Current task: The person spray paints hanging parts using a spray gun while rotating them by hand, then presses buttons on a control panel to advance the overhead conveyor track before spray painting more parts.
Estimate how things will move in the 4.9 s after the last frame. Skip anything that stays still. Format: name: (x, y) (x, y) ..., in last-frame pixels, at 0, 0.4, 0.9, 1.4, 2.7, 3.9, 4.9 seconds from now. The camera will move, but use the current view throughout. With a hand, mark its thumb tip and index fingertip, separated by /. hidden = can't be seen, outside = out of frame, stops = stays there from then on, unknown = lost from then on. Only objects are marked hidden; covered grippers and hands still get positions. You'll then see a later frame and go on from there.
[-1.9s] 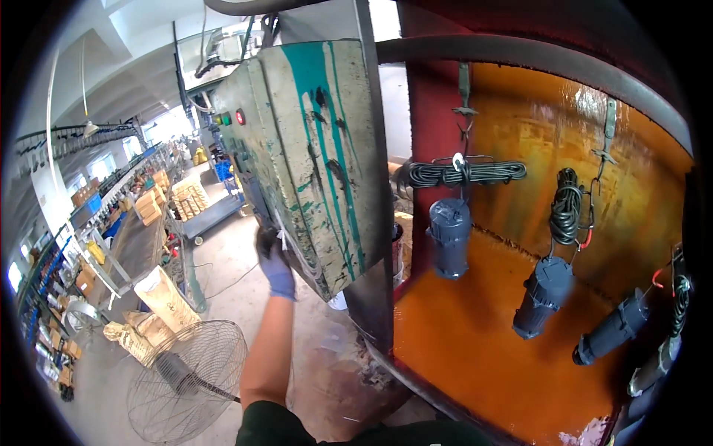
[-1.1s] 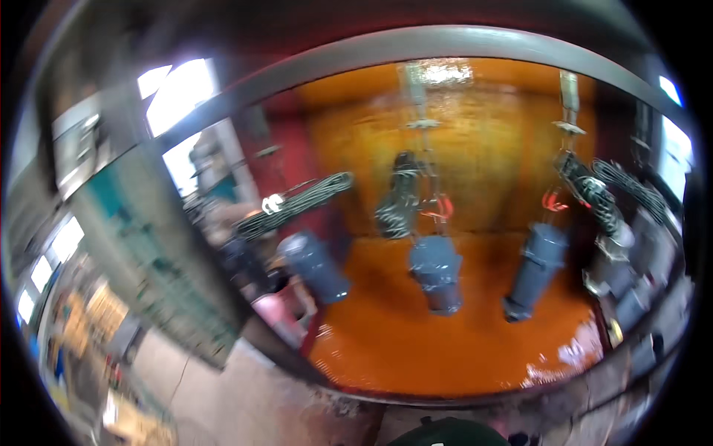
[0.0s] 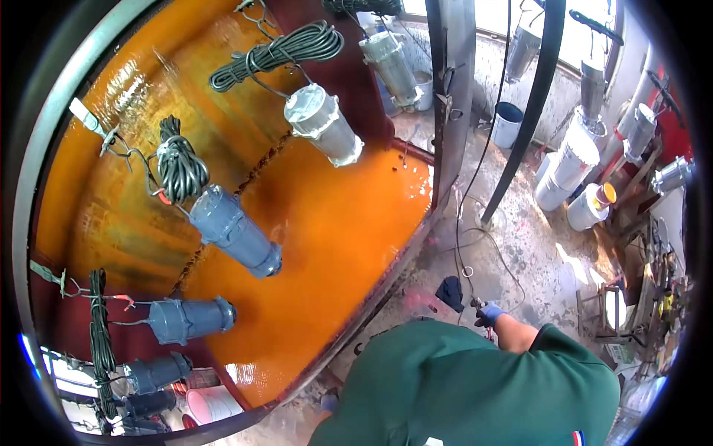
metal spray gun: (478, 304) (490, 299) (488, 299) (490, 294) (477, 296) (435, 195) (431, 209)
cylindrical pump with coiled cable: (324, 125) (324, 125) (324, 125) (324, 125) (324, 125) (353, 116) (375, 110)
left hand: (336, 389)/(333, 383) (344, 385)/(343, 385) (353, 389)/(355, 388) (351, 381)/(353, 381) (346, 324)/(335, 308) (297, 65)/(293, 50) (320, 296)/(321, 295)
right hand: (475, 325)/(477, 317) (484, 318)/(486, 312) (482, 313)/(486, 306) (482, 304)/(486, 299) (476, 309)/(479, 304) (439, 197)/(442, 200) (431, 220)/(435, 220)

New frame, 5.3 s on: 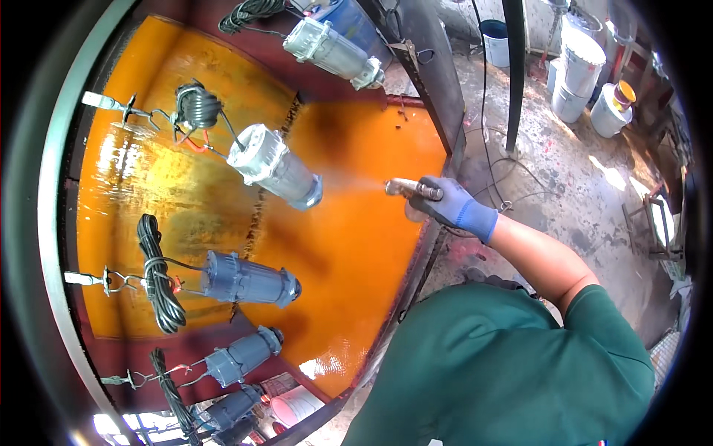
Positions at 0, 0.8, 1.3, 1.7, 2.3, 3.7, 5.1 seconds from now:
metal spray gun: (412, 190) (398, 185) (413, 179) (403, 193) (397, 154) (410, 191) (422, 144)
cylindrical pump with coiled cable: (275, 167) (275, 167) (302, 140) (286, 151) (289, 145) (286, 146) (290, 160)
left hand: (387, 368)/(387, 368) (275, 209)/(249, 193) (181, 98)/(174, 96) (163, 172)/(157, 167) (172, 177)/(165, 172) (169, 181)/(162, 176) (158, 185)/(156, 186)
right hand: (411, 208)/(417, 203) (400, 193)/(409, 187) (416, 185)/(421, 179) (406, 198)/(411, 194) (399, 174)/(404, 168) (415, 201)/(419, 197) (421, 160)/(423, 157)

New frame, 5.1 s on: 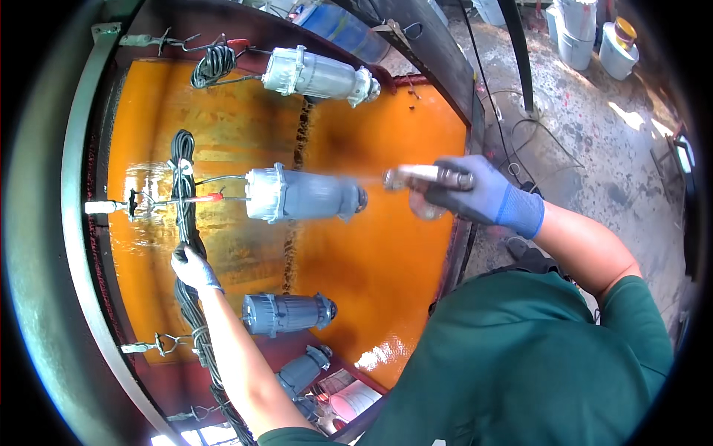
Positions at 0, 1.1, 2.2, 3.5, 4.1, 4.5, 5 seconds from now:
metal spray gun: (426, 177) (442, 186) (416, 168) (439, 198) (441, 184) (436, 188) (431, 173)
cylindrical pump with coiled cable: (304, 195) (303, 199) (299, 214) (300, 208) (298, 203) (296, 203) (291, 206)
left hand: (186, 247)/(185, 248) (185, 247)/(183, 247) (186, 141)/(180, 134) (181, 158)/(179, 152) (171, 213)/(168, 205) (170, 237)/(171, 232) (174, 259)/(174, 263)
right hand: (426, 199)/(430, 190) (444, 204)/(446, 203) (416, 187)/(421, 183) (445, 203)/(451, 197) (448, 194)/(450, 187) (442, 196)/(447, 187) (436, 189)/(439, 185)

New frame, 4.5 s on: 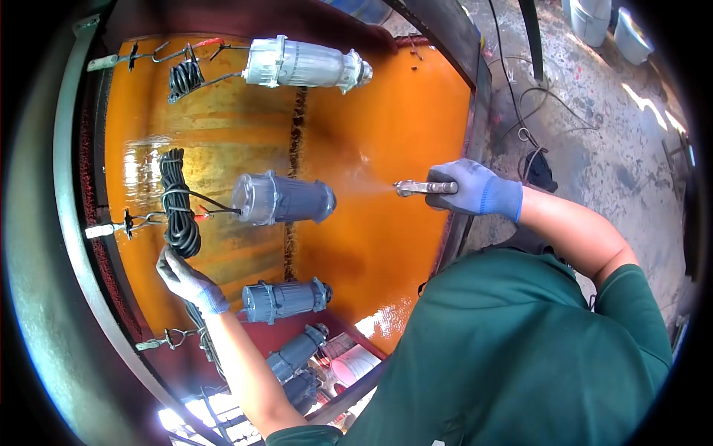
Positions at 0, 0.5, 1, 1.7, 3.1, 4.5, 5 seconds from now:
metal spray gun: (424, 188) (420, 170) (406, 164) (410, 158) (421, 163) (415, 168) (415, 172)
left hand: (167, 251)/(167, 244) (175, 265)/(175, 267) (178, 278)/(177, 276) (177, 281)/(176, 277) (180, 273)/(184, 264) (181, 267)/(182, 259) (179, 281)/(167, 282)
right hand: (430, 198)/(436, 186) (424, 189)/(428, 181) (408, 178)/(412, 171) (413, 173)/(422, 172) (428, 176)/(434, 171) (420, 171)/(429, 171) (424, 180)/(427, 171)

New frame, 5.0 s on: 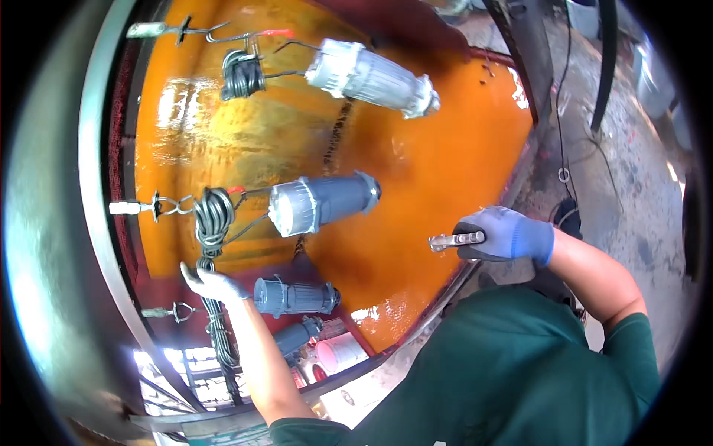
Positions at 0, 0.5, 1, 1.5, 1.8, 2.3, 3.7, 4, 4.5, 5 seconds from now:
metal spray gun: (455, 240) (390, 227) (371, 209) (360, 155) (346, 161) (328, 173) (328, 195) (284, 203) (282, 172) (292, 210)
cylindrical pump with coiled cable: (322, 202) (291, 234) (292, 228) (302, 210) (308, 210) (307, 222) (272, 245) (271, 249) (283, 236) (290, 224)
left hand: (196, 270)/(183, 267) (214, 224)/(205, 208) (207, 255)/(203, 243) (207, 268)/(203, 255) (207, 271)/(199, 260) (200, 266)/(185, 266) (192, 224)/(194, 209) (195, 252)/(196, 237) (199, 279)/(202, 268) (202, 286)/(203, 276)
right hand: (461, 253)/(466, 241) (404, 249)/(405, 230) (380, 220)/(388, 203) (371, 179)/(375, 162) (355, 179)/(366, 159) (347, 197)/(357, 187) (342, 206)/(339, 189) (301, 217)/(298, 191) (303, 190)/(307, 173) (307, 223)/(306, 197)

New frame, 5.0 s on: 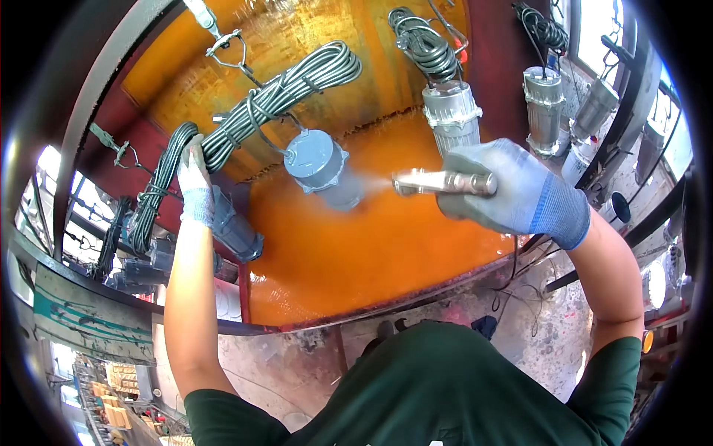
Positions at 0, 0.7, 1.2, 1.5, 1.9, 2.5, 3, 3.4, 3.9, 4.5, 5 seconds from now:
metal spray gun: (442, 183) (441, 238) (458, 168) (431, 130) (371, 96) (343, 131) (392, 172) (393, 140) (329, 132) (348, 211) (277, 184)
cylindrical pump with coiled cable: (322, 169) (323, 173) (317, 171) (308, 172) (299, 175) (286, 169) (269, 175) (283, 185) (256, 192) (233, 204) (223, 219)
left hand: (194, 143)/(200, 135) (189, 152)/(196, 143) (186, 149)/(172, 145) (205, 150)/(197, 131) (201, 164)/(214, 139) (201, 164)/(216, 139) (199, 155)/(194, 126) (180, 155)/(172, 143) (200, 164)/(197, 140) (196, 182)/(207, 148) (314, 340)/(317, 338)
right hand: (449, 203)/(463, 187) (448, 246)/(447, 238) (453, 194)/(454, 187) (426, 160)/(435, 157) (381, 115)/(375, 108) (346, 151)/(333, 144) (397, 185)/(390, 182) (395, 164)/(391, 140) (328, 169)/(346, 147) (350, 229)/(363, 215) (291, 219)/(281, 184)

